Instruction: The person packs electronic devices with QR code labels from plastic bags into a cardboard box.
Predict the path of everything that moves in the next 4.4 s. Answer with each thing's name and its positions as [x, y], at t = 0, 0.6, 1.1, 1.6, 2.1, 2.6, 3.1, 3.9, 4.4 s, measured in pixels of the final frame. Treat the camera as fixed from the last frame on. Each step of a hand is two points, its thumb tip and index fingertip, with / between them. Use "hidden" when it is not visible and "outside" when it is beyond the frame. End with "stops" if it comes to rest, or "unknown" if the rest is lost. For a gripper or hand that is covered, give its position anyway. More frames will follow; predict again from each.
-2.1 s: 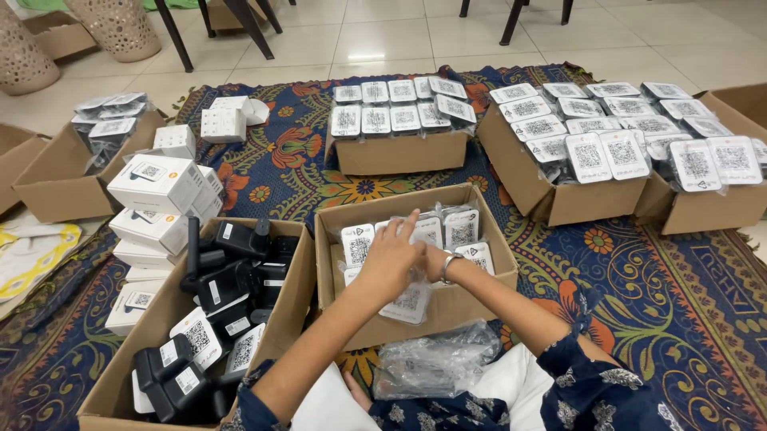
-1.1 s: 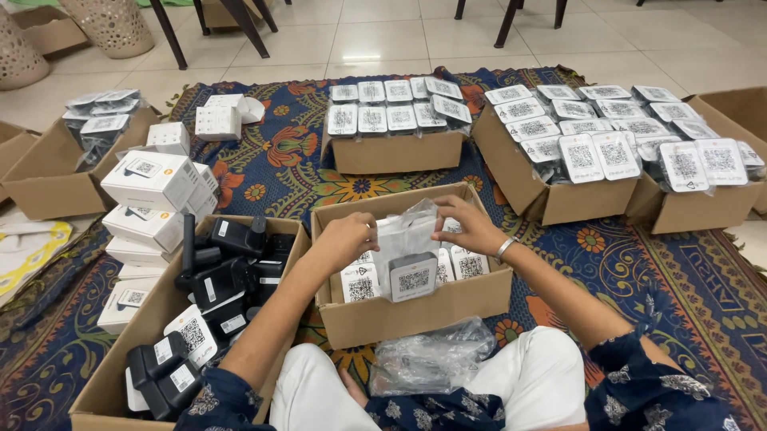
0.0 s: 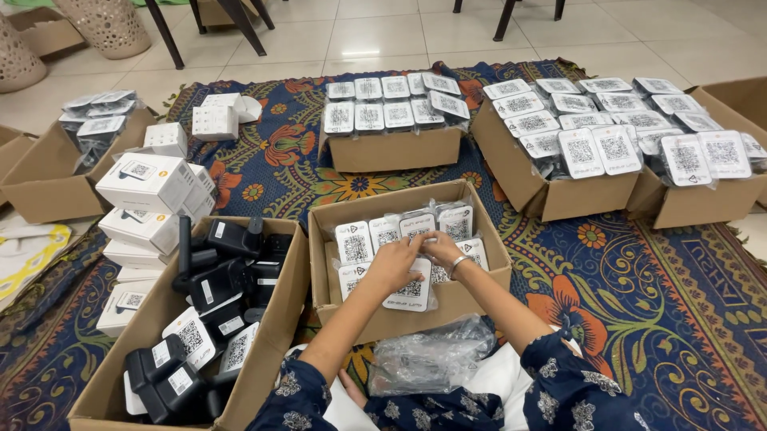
QR code device in clear plastic wrap: [410, 287] [392, 264] [429, 232] [431, 219] [401, 196] [378, 236] [388, 241] stops
clear plastic bag: hidden hidden hidden hidden hidden hidden hidden [444, 368] [465, 357]
left hand: [423, 280]/[417, 240] [376, 252]/[366, 246] [414, 259]/[403, 240] [409, 240]/[400, 220] [382, 219]/[373, 200] [365, 259]/[363, 246] [371, 270]/[370, 262] [458, 376]/[459, 363] [471, 330]/[459, 295]
right hand: [418, 245]/[420, 238] [447, 241]/[447, 244] [439, 253]/[444, 216] [445, 237]/[449, 198] [413, 203]/[419, 171] [395, 234]/[388, 210] [404, 238]/[400, 219] [476, 334]/[488, 320] [477, 309]/[473, 303]

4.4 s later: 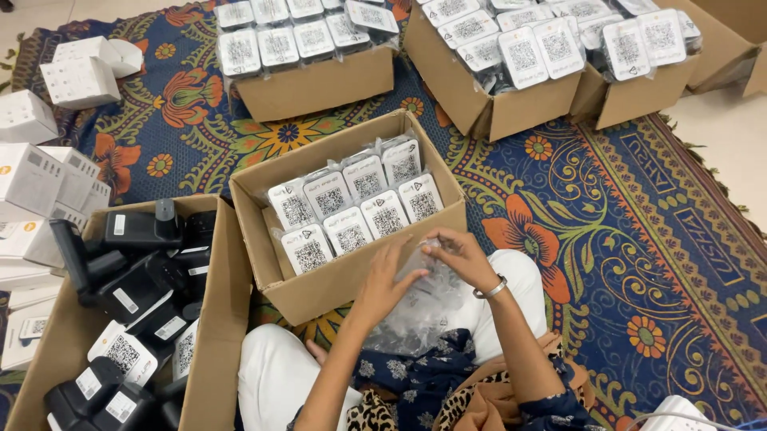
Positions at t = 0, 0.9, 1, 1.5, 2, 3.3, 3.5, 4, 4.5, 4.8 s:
clear plastic bag: [422, 299] [385, 272] [383, 279] [301, 252] [318, 244] [332, 260] [335, 255] [324, 244] [238, 241] [40, 285]
left hand: [425, 272]/[407, 238] [355, 258]/[348, 259] [354, 257]/[346, 260] [243, 270]/[249, 260] [261, 269]/[268, 252] [247, 225]/[256, 221] [292, 235]/[231, 214] [329, 280]/[324, 255] [203, 297]/[189, 264] outside
right hand: [427, 249]/[423, 243] [410, 220]/[409, 218] [417, 212]/[413, 213] [424, 236]/[399, 247] [404, 251]/[380, 243] [411, 258]/[406, 206] [389, 264]/[396, 204] [341, 290]/[339, 211] [276, 278]/[255, 250] [232, 250]/[223, 247]

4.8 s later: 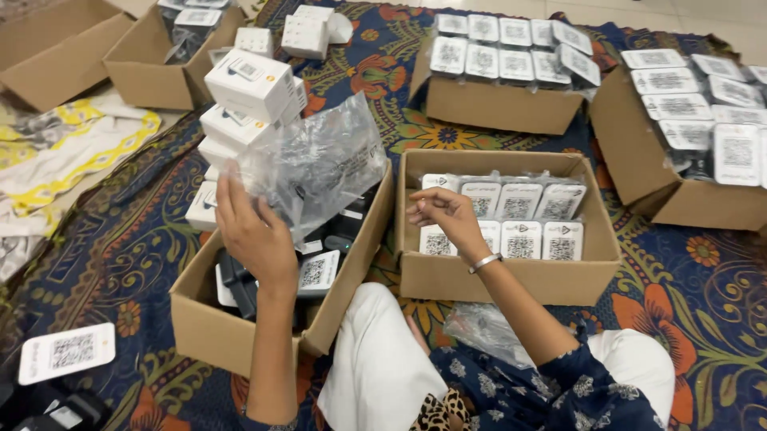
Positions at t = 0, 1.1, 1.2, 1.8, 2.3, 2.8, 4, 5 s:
clear plastic bag: [314, 165] [235, 212] [244, 213] [307, 184] [427, 204] [491, 214] [524, 240] [588, 223]
black device with white QR code face: [243, 296] hidden hidden [404, 249] [486, 280] [526, 273] [551, 260] [542, 215]
left hand: [264, 202]/[239, 172] [220, 238]/[197, 206] [233, 237]/[214, 207] [286, 199]/[262, 174] [457, 223]/[458, 221] [467, 201]/[466, 182] [516, 222]/[557, 191] [610, 310]/[655, 279]
right hand: [420, 204]/[411, 199] [266, 306]/[264, 276] [261, 300]/[260, 272] [418, 268]/[424, 233] [473, 336]/[518, 265] [521, 296]/[540, 283] [602, 265]/[590, 252] [563, 265]/[561, 237]

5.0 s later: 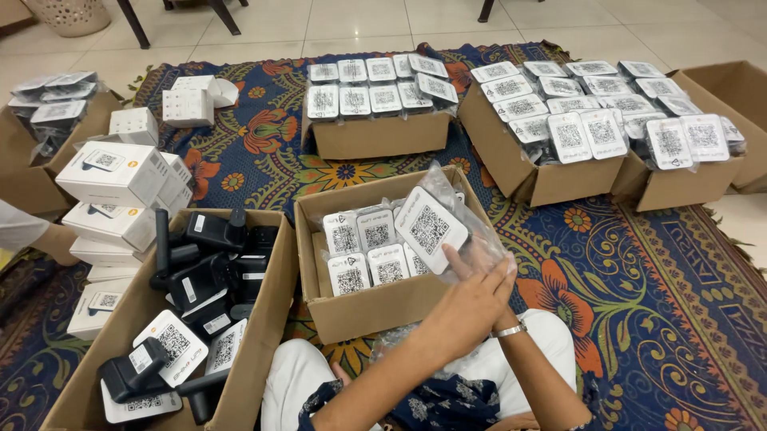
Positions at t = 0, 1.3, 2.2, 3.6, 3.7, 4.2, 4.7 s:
clear plastic bag: [455, 230] [406, 263] [402, 267] [340, 235] [339, 234] [329, 226] [329, 226]
black device with white QR code face: [430, 229] [404, 283] [404, 266] [343, 238] [342, 237] [332, 229] [332, 229]
clear plastic bag: hidden hidden hidden hidden hidden [429, 316] [450, 317]
left hand: [484, 307]/[509, 269] [377, 243]/[367, 238] [406, 252]/[388, 242] [336, 254]/[319, 244] [336, 254]/[316, 245] [417, 302]/[420, 293] [436, 301]/[441, 286]
right hand: [456, 271]/[443, 247] [442, 268]/[449, 252] [435, 238]/[432, 238] [356, 229]/[344, 214] [354, 228]/[344, 212] [429, 311]/[436, 291] [467, 289]/[459, 276]

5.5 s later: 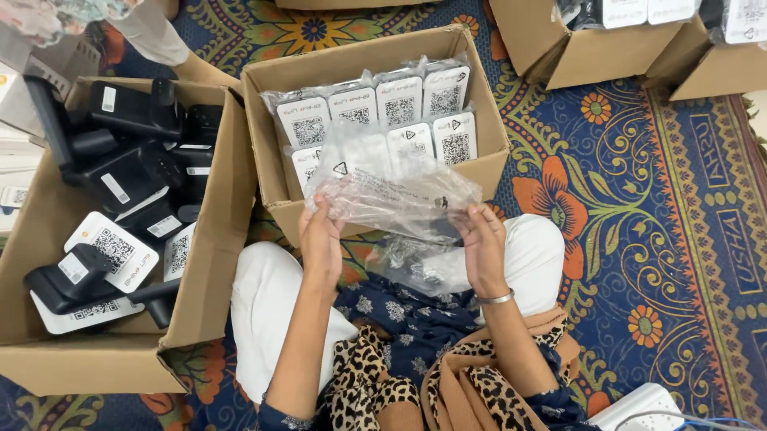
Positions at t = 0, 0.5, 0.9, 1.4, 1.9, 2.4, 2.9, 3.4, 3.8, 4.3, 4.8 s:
clear plastic bag: [389, 192] [355, 203] [340, 217] [367, 226] [363, 239] [331, 214] [306, 199] [108, 174] outside outside [66, 207]
left hand: [320, 196]/[328, 182] [291, 208]/[310, 194] [263, 211]/[287, 195] [287, 218]/[312, 205] [301, 187]/[309, 187] [243, 167]/[252, 181] [345, 225]/[341, 193] [100, 202]/[58, 169] outside [63, 241]/[17, 225] [13, 238]/outside
right hand: [473, 207]/[467, 213] [419, 225]/[384, 201] [380, 239]/[349, 194] [368, 212]/[340, 164] [344, 266]/[329, 190] [391, 251]/[396, 173] [368, 251]/[382, 168] [284, 199]/[278, 196] [160, 298]/[143, 270] [147, 294]/[143, 279] [130, 286]/[110, 266]

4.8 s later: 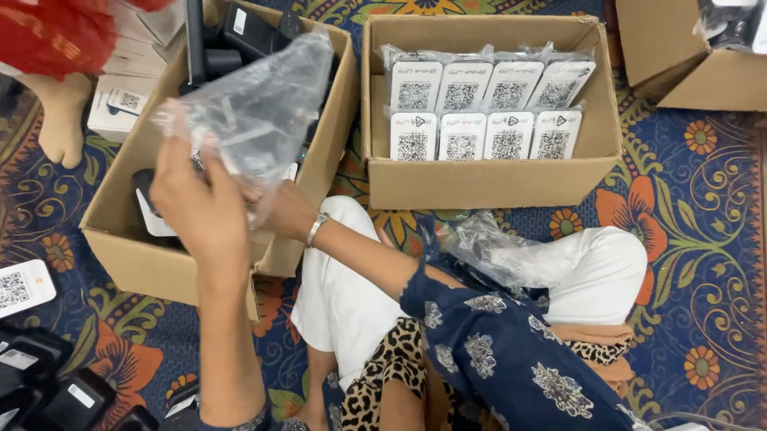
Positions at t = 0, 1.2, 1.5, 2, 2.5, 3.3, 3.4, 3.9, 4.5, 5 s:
clear plastic bag: [254, 114] [497, 89] [579, 123] [648, 139] [601, 151] [609, 159] [604, 160] [584, 151] [585, 206] [522, 135]
black device with white QR code face: hidden [521, 209] [583, 231] [644, 245] [607, 248] [624, 253] [621, 253] [602, 227] [538, 192] [511, 147]
left hand: [206, 134]/[171, 90] [518, 189]/[491, 130] [536, 134]/[535, 122] [597, 176]/[661, 141] [587, 195]/[647, 161] [602, 211]/[653, 178] [595, 216]/[650, 182] [596, 247]/[666, 209] [634, 292]/[705, 254] [516, 104]/[540, 92]
right hand: [245, 210]/[234, 185] [580, 227]/[589, 191] [631, 241]/[602, 227] [727, 262]/[697, 236] [672, 255]/[662, 234] [675, 263]/[673, 250] [670, 262]/[663, 253] [638, 267]/[651, 244] [571, 218]/[565, 210] [518, 118]/[499, 113]

